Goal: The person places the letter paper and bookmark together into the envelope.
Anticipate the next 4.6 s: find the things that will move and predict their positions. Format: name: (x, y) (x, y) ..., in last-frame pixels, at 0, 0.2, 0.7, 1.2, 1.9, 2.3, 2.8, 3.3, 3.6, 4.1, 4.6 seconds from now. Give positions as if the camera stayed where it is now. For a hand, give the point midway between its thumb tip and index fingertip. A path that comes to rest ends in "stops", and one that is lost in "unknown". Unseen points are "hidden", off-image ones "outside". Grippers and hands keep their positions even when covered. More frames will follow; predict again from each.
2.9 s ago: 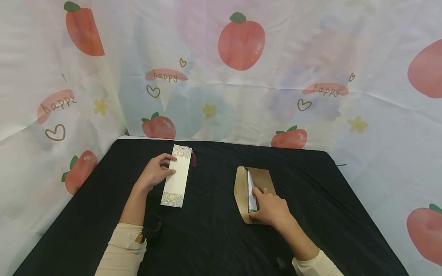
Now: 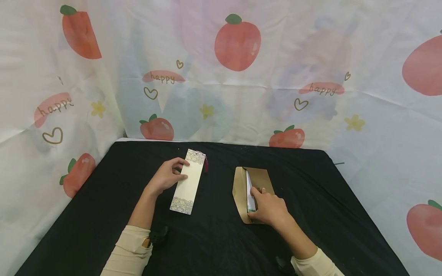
cream bookmark with patterned ends and red tassel: (189, 182) (191, 182) (196, 185) (200, 186) (207, 191) (211, 193) (214, 195) (217, 198) (223, 199) (230, 200) (233, 199)
left hand: (196, 170) (198, 171) (203, 173) (208, 176) (214, 179) (218, 181) (222, 183) (225, 185) (229, 187) (237, 187) (240, 187)

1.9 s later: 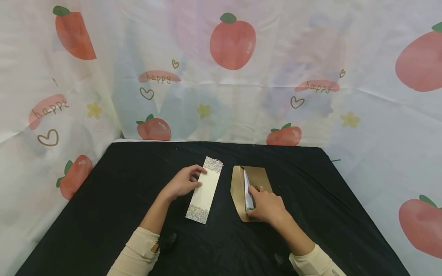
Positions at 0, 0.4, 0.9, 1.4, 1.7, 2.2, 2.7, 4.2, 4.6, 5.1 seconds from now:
cream bookmark with patterned ends and red tassel: (205, 190) (208, 192) (212, 194) (215, 197) (221, 198) (228, 199) (231, 197) (237, 193) stops
left hand: (212, 178) (215, 180) (219, 182) (223, 184) (227, 186) (235, 186) (237, 186) (239, 182) stops

